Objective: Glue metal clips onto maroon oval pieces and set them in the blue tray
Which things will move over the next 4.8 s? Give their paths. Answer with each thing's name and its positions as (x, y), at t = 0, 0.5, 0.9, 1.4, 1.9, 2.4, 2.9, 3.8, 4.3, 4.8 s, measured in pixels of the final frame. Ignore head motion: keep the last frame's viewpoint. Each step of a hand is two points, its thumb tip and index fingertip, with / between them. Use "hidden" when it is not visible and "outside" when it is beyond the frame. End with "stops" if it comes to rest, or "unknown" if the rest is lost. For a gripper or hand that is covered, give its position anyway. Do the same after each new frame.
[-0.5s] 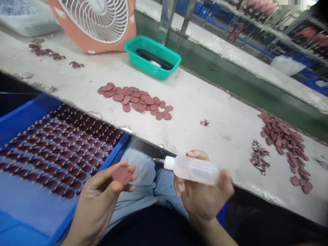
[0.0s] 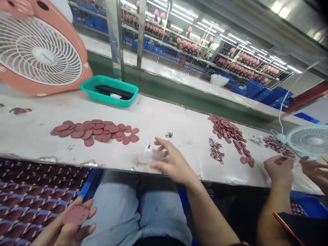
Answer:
maroon oval piece: (85, 222) (84, 225) (101, 234) (106, 228) (105, 229) (101, 235) (105, 234) (106, 232) (109, 223) (110, 216)
small metal clip: (169, 135) (169, 131) (131, 199) (114, 216) (112, 225) (107, 232) (108, 236) (111, 234) (113, 226) (114, 219)
right hand: (152, 157)/(155, 139) (170, 134)/(167, 134) (131, 206)/(124, 200) (114, 227)/(107, 220) (113, 232)/(102, 230) (110, 236)/(97, 240) (110, 239)/outside (117, 235)/(102, 245) (119, 226)/(108, 234) (118, 220)/(110, 224)

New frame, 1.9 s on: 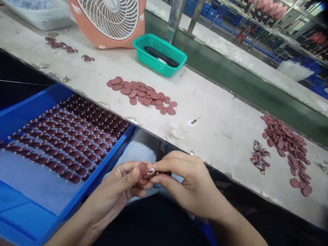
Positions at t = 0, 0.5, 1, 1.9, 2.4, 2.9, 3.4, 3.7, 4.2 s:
maroon oval piece: (143, 173) (141, 175) (143, 176) (143, 175) (146, 170) (146, 165) (142, 170) (135, 172) (129, 178)
small metal clip: (150, 173) (147, 176) (147, 179) (148, 179) (150, 174) (149, 169) (145, 168) (137, 168) (131, 175)
left hand: (142, 167)/(149, 174) (142, 169)/(148, 177) (143, 171)/(149, 173) (145, 171)/(150, 171) (150, 168)/(153, 166) (148, 161)/(152, 162) (140, 167)/(146, 166) (131, 169)/(141, 167) (125, 172)/(134, 174)
right hand: (152, 179)/(145, 173) (151, 180)/(142, 178) (150, 183)/(141, 185) (153, 182)/(142, 183) (155, 177)/(147, 178) (153, 171)/(148, 171) (150, 184)/(147, 158) (156, 174)/(150, 167) (134, 184)/(128, 174)

